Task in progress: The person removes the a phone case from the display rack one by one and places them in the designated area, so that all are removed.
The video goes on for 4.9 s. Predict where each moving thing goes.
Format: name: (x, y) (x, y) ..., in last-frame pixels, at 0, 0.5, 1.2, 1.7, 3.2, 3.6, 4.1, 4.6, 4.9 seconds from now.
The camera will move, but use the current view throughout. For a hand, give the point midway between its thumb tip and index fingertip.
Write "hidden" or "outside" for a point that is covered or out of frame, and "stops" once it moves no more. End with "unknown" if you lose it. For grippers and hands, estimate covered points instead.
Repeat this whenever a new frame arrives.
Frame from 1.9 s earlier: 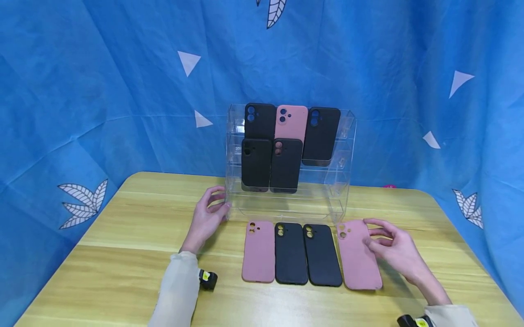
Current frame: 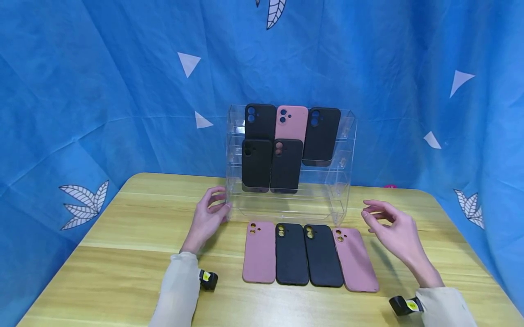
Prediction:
right hand: (363, 207) (353, 189) (338, 175) (326, 167) (303, 156) (302, 157) (303, 157) (307, 152) (309, 151)

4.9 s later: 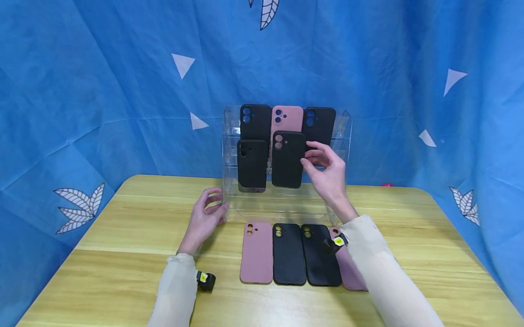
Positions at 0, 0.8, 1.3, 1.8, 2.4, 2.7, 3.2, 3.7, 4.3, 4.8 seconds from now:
black phone case: (288, 159) (295, 175) (302, 186) (316, 196) (338, 212) (350, 221) (376, 235) (382, 247) (380, 257) (375, 259)
right hand: (305, 151) (313, 165) (319, 175) (334, 183) (357, 198) (368, 205) (390, 218) (395, 229) (393, 239) (391, 243)

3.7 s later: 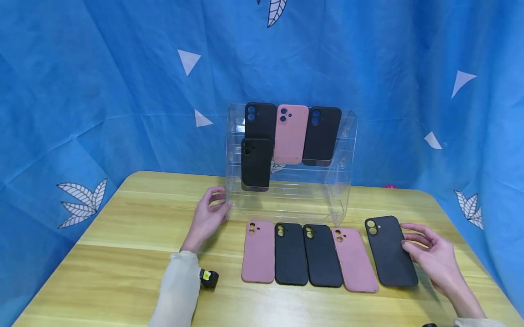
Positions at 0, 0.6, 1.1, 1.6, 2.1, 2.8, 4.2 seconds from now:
black phone case: (391, 251) (387, 261) (383, 262) (390, 256) stops
right hand: (398, 232) (396, 241) (393, 245) (390, 227) (351, 196) (310, 172) (276, 162)

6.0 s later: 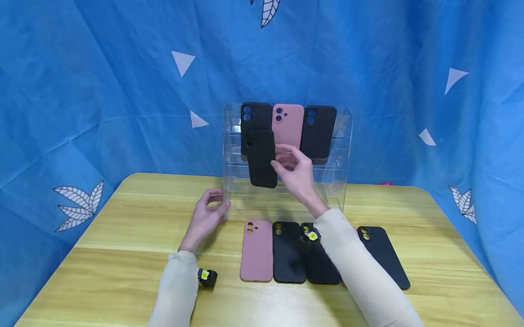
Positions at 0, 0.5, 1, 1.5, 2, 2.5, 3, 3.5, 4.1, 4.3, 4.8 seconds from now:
black phone case: (261, 158) (267, 167) (282, 171) (295, 176) (308, 184) (322, 190) (339, 198) (360, 207) (392, 221) (403, 230) (421, 250)
right hand: (276, 154) (282, 159) (297, 162) (310, 167) (323, 174) (337, 180) (354, 188) (373, 196) (404, 208) (415, 214) (429, 232)

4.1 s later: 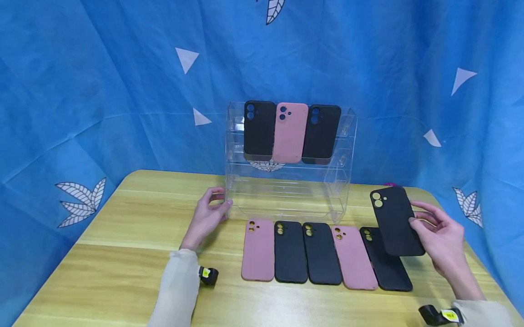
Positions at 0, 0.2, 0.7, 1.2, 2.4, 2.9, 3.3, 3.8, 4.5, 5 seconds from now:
black phone case: (397, 222) (408, 231) (426, 252) hidden (418, 265) (423, 262) stops
left hand: (231, 195) (231, 195) (231, 195) (231, 195) (231, 195) (229, 193) (224, 171) (237, 140) (248, 119) (250, 121)
right hand: (408, 209) (419, 216) (432, 234) unknown

